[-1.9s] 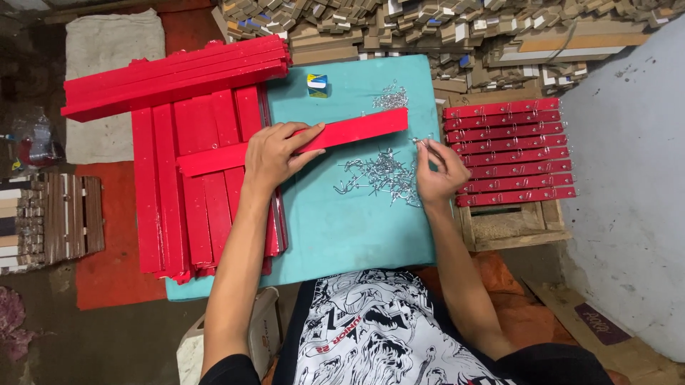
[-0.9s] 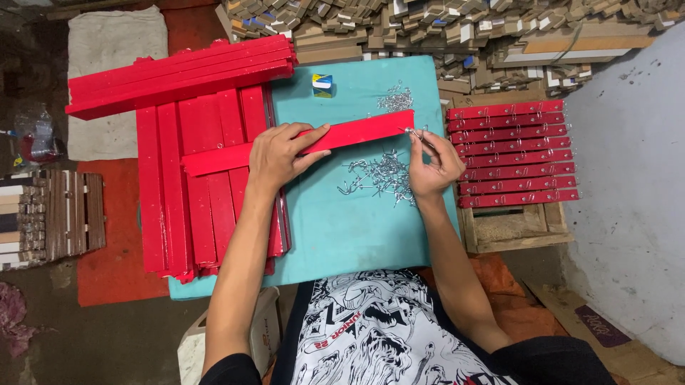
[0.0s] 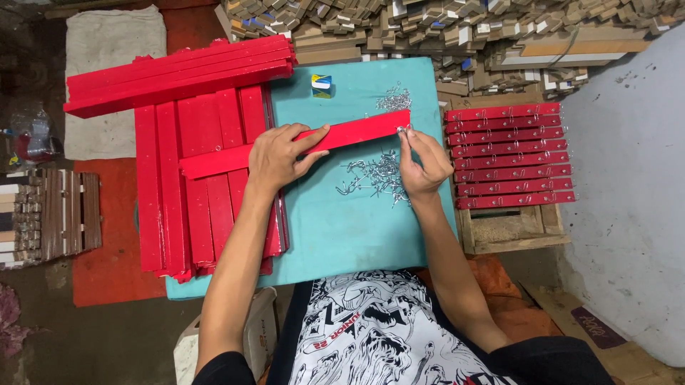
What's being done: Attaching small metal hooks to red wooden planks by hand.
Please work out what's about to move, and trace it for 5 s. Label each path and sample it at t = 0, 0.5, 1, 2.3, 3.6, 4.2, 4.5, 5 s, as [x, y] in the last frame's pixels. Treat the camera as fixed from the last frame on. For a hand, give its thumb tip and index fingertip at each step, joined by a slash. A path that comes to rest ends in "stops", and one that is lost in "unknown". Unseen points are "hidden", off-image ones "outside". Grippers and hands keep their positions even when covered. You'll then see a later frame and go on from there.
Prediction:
red wooden plank: [296, 144] [296, 144] [298, 144] [293, 148] [363, 164] [362, 190] [361, 190] [359, 195]
small metal hook: [405, 129] [403, 123] [406, 121] [404, 125] [452, 60] [410, 84] [406, 84] [396, 95]
left hand: [325, 152]/[327, 132] [323, 151]/[326, 130] [326, 151]/[327, 126] [327, 154]/[332, 132] [379, 172]/[379, 117] [389, 178]/[371, 124] [385, 171]/[369, 126] [383, 177]/[368, 129]
right hand: [400, 133]/[405, 135] [398, 126]/[403, 125] [405, 124]/[417, 108] [399, 130]/[404, 132] [445, 65]/[454, 62] [402, 89]/[412, 81] [397, 89]/[406, 85] [392, 98]/[399, 100]

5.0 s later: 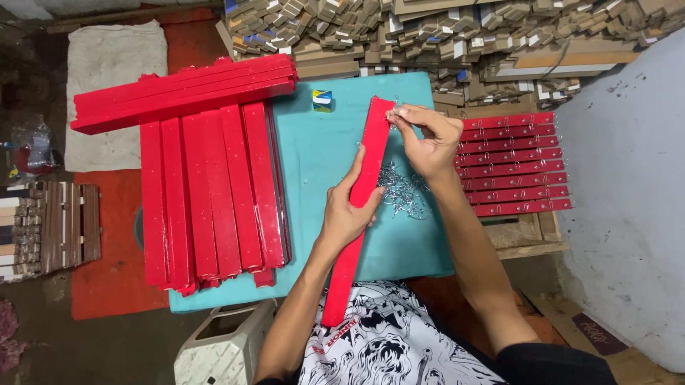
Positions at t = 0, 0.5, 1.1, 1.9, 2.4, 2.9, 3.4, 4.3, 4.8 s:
red wooden plank: [360, 209] [353, 207] [353, 205] [366, 204] [370, 199] [371, 197] [364, 201] [365, 200] [356, 199]
small metal hook: [394, 112] [382, 108] [381, 110] [416, 116] [418, 114] [412, 112] [389, 122] [392, 110] [374, 104]
left hand: [383, 192]/[368, 145] [376, 189]/[355, 144] [373, 188]/[351, 143] [387, 193]/[369, 148] [390, 192]/[371, 144] [390, 190]/[370, 143] [385, 190]/[364, 142] [387, 184]/[369, 137] [378, 180]/[356, 136]
right hand: [390, 116]/[398, 118] [377, 111]/[382, 114] [382, 112]/[389, 114] [413, 111]/[421, 118] [420, 113]/[434, 114] [413, 113]/[425, 119] [390, 116]/[391, 124] [389, 108]/[395, 110] [375, 127]/[391, 97]

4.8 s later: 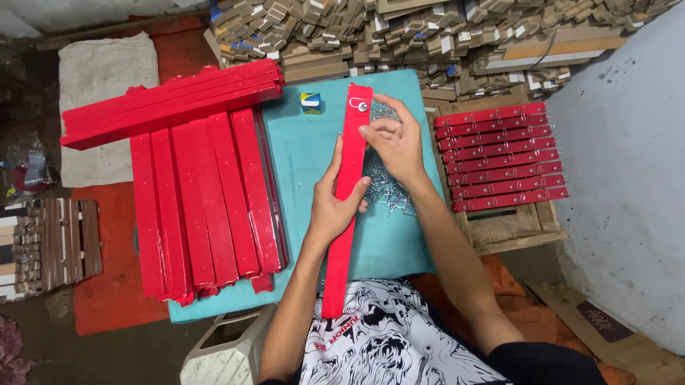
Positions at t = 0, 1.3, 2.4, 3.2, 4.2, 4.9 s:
red wooden plank: [347, 199] [336, 201] [318, 204] stops
small metal hook: [359, 104] [346, 106] [324, 108] [324, 110] stops
small metal hook: hidden hidden [367, 161] [369, 161] [383, 148] [374, 145]
left hand: [368, 180]/[344, 137] [345, 220]/[332, 180] [332, 219]/[315, 179] stops
right hand: [362, 127]/[376, 95] [379, 162]/[380, 152] [369, 168]/[370, 160] [364, 171]/[375, 157] [383, 149]/[384, 131] [371, 145]/[370, 132]

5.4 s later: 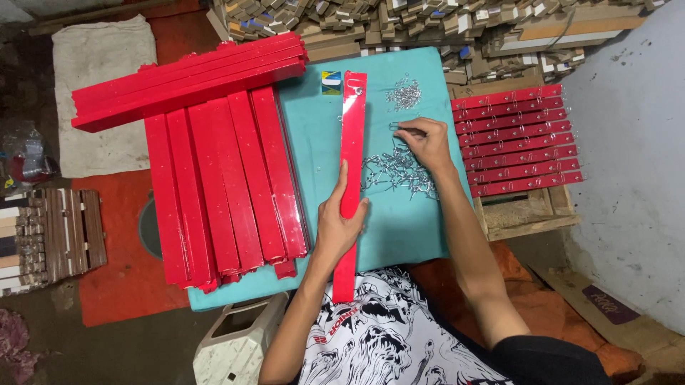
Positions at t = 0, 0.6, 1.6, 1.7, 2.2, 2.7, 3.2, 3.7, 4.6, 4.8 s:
red wooden plank: [350, 188] [355, 188] [356, 190] [354, 191] [353, 195] [356, 192] [353, 190] [362, 188] [375, 182] [381, 179]
small metal hook: [355, 88] [365, 88] [363, 89] [361, 91] [359, 95] [364, 91] [360, 90] [376, 86] [395, 79] [407, 78]
small metal hook: [396, 126] [373, 130] [366, 141] [363, 142] [356, 146] [357, 144] [354, 141] [367, 139] [383, 131] [393, 128]
left hand: [366, 203]/[348, 161] [369, 202]/[353, 161] [366, 206]/[353, 163] [362, 208]/[351, 166] [361, 212]/[348, 168] [363, 209]/[350, 165] [361, 206]/[348, 163] [376, 207]/[360, 161] [381, 229]/[374, 186] [383, 231]/[374, 188]
right hand: [394, 130]/[396, 124] [370, 137]/[381, 130] [365, 142]/[367, 146] [362, 143]/[365, 147] [356, 146]/[357, 150] [360, 146]/[361, 147] [354, 144]/[356, 144] [372, 128]/[385, 101] [398, 115]/[400, 104] [400, 104]/[403, 99]

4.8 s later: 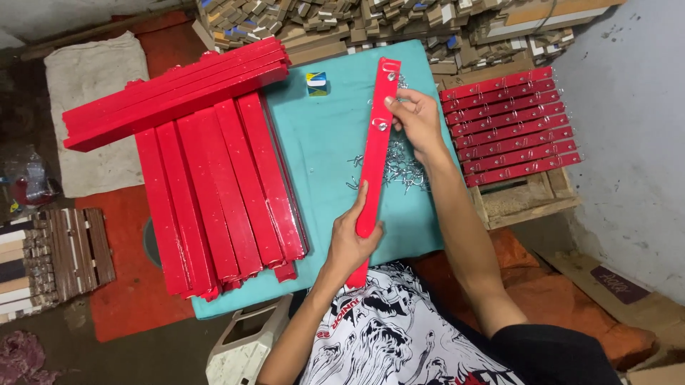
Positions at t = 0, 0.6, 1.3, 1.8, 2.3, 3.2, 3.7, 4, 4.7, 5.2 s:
red wooden plank: [372, 175] [364, 161] [354, 147] [357, 142] [357, 144] [351, 146] [356, 144] [362, 134] [363, 127] [352, 113]
small metal hook: [390, 73] [378, 59] [365, 42] [369, 33] [369, 37] [355, 38] [368, 29] [378, 15] [385, 16] [369, 10]
small metal hook: [380, 124] [368, 110] [358, 95] [361, 87] [362, 88] [353, 89] [361, 86] [368, 75] [374, 67] [359, 59]
small metal hook: hidden hidden [400, 120] [365, 141] [365, 142] [350, 148] [356, 148] [361, 139] [364, 127] [352, 119]
left hand: [378, 227]/[366, 184] [366, 218]/[357, 181] [360, 207]/[349, 168] [361, 202]/[349, 162] [361, 201]/[350, 160] [356, 204]/[345, 163] [359, 203]/[350, 162] [368, 207]/[345, 167] [364, 214]/[349, 176] [351, 206]/[337, 170]
right hand: [386, 99]/[389, 94] [399, 110]/[401, 110] [401, 125]/[406, 119] [366, 139]/[372, 137] [365, 140]/[370, 139] [349, 151]/[352, 151] [358, 126]/[370, 97] [366, 118]/[380, 87] [370, 102]/[383, 79] [402, 105]/[403, 93]

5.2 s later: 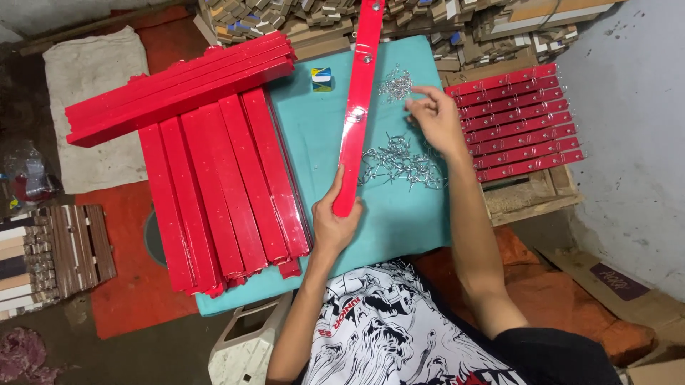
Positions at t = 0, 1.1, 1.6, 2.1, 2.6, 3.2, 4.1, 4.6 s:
red wooden plank: [358, 110] [355, 106] [357, 104] [356, 106] [356, 108] [352, 107] [346, 105] [342, 103]
small metal hook: [376, 5] hidden hidden hidden hidden hidden hidden outside
small metal hook: [365, 56] [364, 43] [365, 42] [366, 45] [366, 45] [362, 45] [355, 40] [347, 43]
small metal hook: [358, 115] [355, 107] [357, 104] [356, 106] [357, 108] [353, 107] [349, 103] [342, 103]
small metal hook: hidden [391, 134] [361, 157] [360, 159] [359, 162] [358, 162] [344, 161] [342, 159]
left hand: [357, 203]/[343, 167] [356, 198]/[340, 160] [358, 198]/[342, 160] [361, 194]/[342, 159] [359, 190]/[342, 160] [356, 189]/[339, 160] [351, 187]/[331, 157] [350, 182]/[324, 153]
right hand: [408, 102]/[409, 89] [395, 130]/[399, 122] [364, 156]/[368, 153] [363, 159]/[367, 157] [363, 163]/[366, 161] [362, 165]/[364, 163] [346, 166]/[346, 166] [341, 161]/[342, 163]

